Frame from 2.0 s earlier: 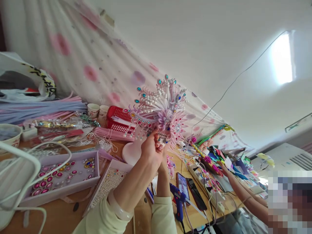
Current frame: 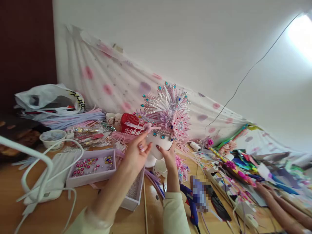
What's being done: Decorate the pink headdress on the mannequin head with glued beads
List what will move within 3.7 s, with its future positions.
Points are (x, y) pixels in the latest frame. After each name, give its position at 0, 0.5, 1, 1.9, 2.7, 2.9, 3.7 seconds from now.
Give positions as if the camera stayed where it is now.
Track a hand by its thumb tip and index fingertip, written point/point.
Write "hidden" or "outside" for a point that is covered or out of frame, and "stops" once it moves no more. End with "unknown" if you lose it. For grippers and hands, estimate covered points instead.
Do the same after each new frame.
left hand: (149, 130)/(148, 133) (84, 154)/(86, 142) (130, 158)/(131, 150) (140, 154)/(143, 147) (120, 163)/(119, 158) (102, 160)/(104, 158) (94, 165)/(97, 161)
right hand: (159, 145)/(169, 138) (157, 144)/(168, 136) (152, 141)/(172, 140) (152, 142)/(170, 138) (164, 175)/(161, 169) (151, 195)/(149, 190) (142, 200)/(141, 200)

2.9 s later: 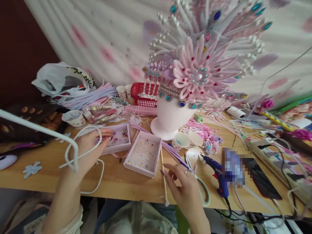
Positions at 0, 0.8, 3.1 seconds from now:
lilac tray of colored gems: (116, 138) (115, 139) (117, 153)
left hand: (110, 138)/(112, 135) (111, 140)/(114, 136) (87, 125)/(95, 130)
right hand: (166, 173)/(163, 167) (157, 176)/(155, 175) unknown

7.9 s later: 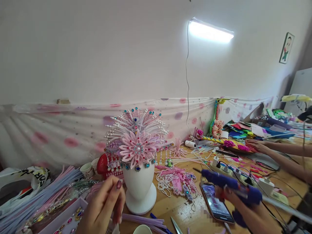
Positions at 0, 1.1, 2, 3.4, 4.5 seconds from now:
blue hot glue gun: (234, 189) (178, 130) (178, 131) (183, 133) (194, 136)
left hand: (121, 179)/(125, 196) (147, 116)/(146, 116) (151, 123)/(151, 123) (160, 125)/(156, 126) (150, 128)/(149, 127)
right hand: (223, 182)/(216, 191) (172, 127)/(175, 139) (172, 128)/(176, 141) (176, 131)/(178, 143) (189, 131)/(186, 143)

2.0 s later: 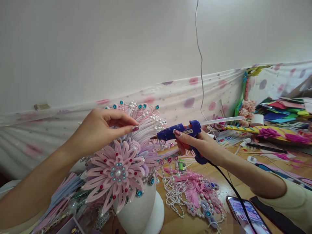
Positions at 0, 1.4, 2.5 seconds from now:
blue hot glue gun: (184, 135) (194, 140) (219, 145)
left hand: (134, 127)/(136, 126) (151, 128)/(147, 129) (111, 149)/(112, 146)
right hand: (173, 131)/(183, 151) (179, 137)/(187, 158) (207, 138)/(203, 156)

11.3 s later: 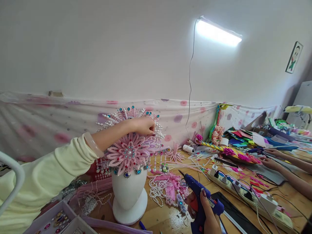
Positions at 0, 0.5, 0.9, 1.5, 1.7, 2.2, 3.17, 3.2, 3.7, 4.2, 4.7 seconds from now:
blue hot glue gun: (201, 197) (203, 197) (197, 218) (188, 229) (184, 224) (177, 230) outside stops
lilac tray of white pearls: (79, 228) (79, 228) (79, 228) (79, 228) (79, 228) (79, 228) (79, 228) (79, 228) (79, 228) (79, 228) outside
paper cup of turquoise beads: hidden hidden outside outside outside outside outside outside outside outside (89, 213)
paper cup of pink beads: hidden hidden outside outside outside outside outside outside outside outside (121, 197)
left hand: (151, 134)/(149, 138) (143, 75)/(136, 92) (59, 166)/(52, 161) outside outside outside outside outside outside outside outside
right hand: (201, 191)/(191, 196) (199, 193)/(193, 202) (194, 207)/(190, 213) (180, 215)/(181, 220) (179, 213)/(180, 213) (170, 229)/outside outside outside outside outside (94, 229)/(96, 231)

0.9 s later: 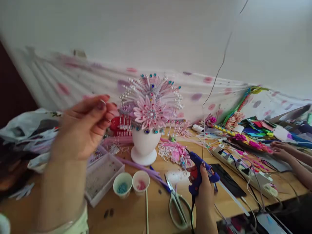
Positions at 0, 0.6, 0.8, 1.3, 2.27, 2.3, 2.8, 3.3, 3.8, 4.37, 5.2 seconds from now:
blue hot glue gun: (201, 169) (191, 174) (188, 171) (180, 176) (182, 180) stops
lilac tray of white pearls: (101, 177) (101, 177) (101, 177) (101, 177) (101, 177) (101, 177) (101, 177) (101, 177) (105, 179) (121, 192) (125, 194)
paper cup of turquoise beads: (122, 185) (122, 185) (122, 185) (122, 185) (122, 185) (122, 185) (122, 185) (127, 180) (124, 147) (107, 161) (105, 167)
paper cup of pink beads: (141, 182) (141, 182) (141, 182) (141, 182) (141, 182) (141, 182) (142, 180) (145, 175) (145, 143) (119, 163) (123, 163)
left hand: (111, 104)/(106, 100) (121, 175)/(121, 183) (123, 173)/(121, 183) (123, 172)/(117, 183) (110, 182)/(106, 197) (105, 182)/(101, 195) (60, 189)/(52, 192) (30, 186)/(22, 176) (93, 202)/(99, 205) (96, 221)/(107, 209) (123, 190)/(125, 197)
right hand: (201, 162)/(194, 167) (187, 165)/(186, 170) (186, 164)/(185, 166) (174, 174)/(178, 179) (130, 176)/(127, 184) (131, 175)/(128, 181) (133, 182)/(132, 174) (132, 184)/(133, 187) (129, 155)/(130, 157) (112, 162)/(113, 161) (190, 214)/(200, 232)

